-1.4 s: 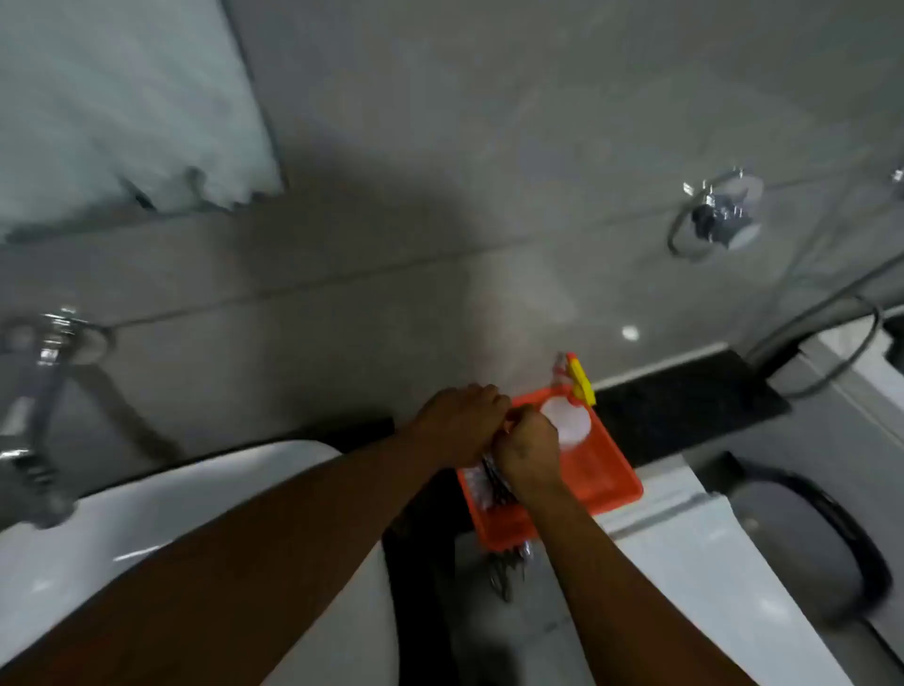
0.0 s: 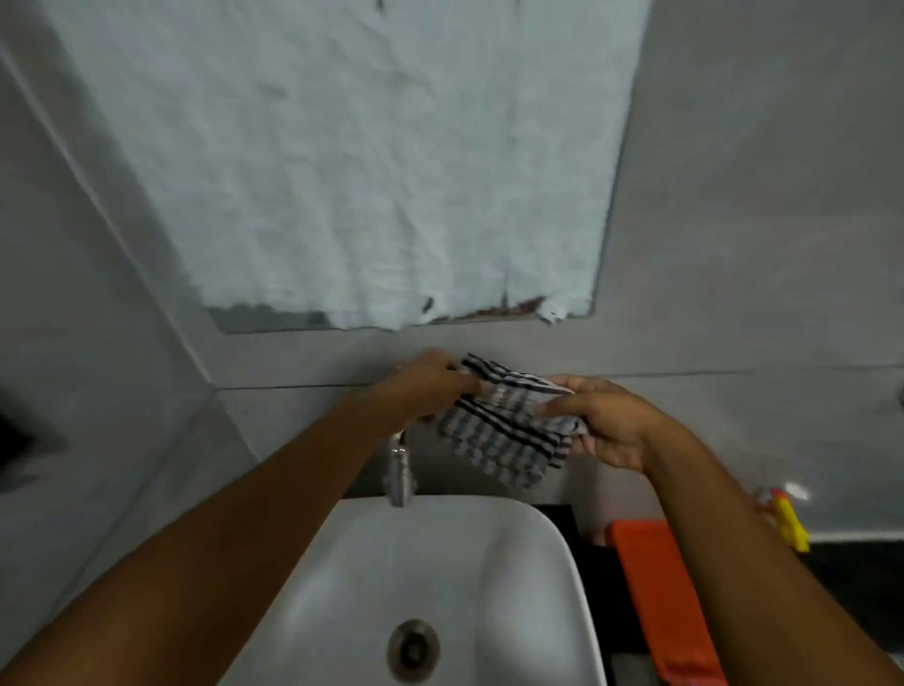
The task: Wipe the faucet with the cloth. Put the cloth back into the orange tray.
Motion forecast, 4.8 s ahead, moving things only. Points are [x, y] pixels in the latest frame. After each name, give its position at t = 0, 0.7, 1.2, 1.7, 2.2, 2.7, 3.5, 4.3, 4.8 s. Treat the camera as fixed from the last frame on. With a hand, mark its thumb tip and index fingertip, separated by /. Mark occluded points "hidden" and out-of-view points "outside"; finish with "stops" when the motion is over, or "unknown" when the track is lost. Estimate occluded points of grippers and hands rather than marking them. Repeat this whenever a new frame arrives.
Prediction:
black and white striped cloth: [508, 420] [418, 399] [415, 409] [414, 451] [405, 518] [391, 525] [412, 410] [424, 540] [662, 555]
left hand: [491, 385]/[463, 394] [424, 385]/[420, 401] [428, 385]/[436, 407] [411, 439]/[403, 413] [393, 497]/[415, 496] [385, 504]/[400, 510] [428, 384]/[431, 402] [372, 493]/[422, 488] [645, 521]/[643, 511]
right hand: [537, 418]/[521, 396] [473, 376]/[468, 352] [476, 389]/[478, 339] [484, 396]/[477, 336] [482, 399]/[478, 338] [484, 398]/[478, 336] [483, 398]/[478, 339] [443, 519]/[446, 505] [680, 586]/[674, 580]

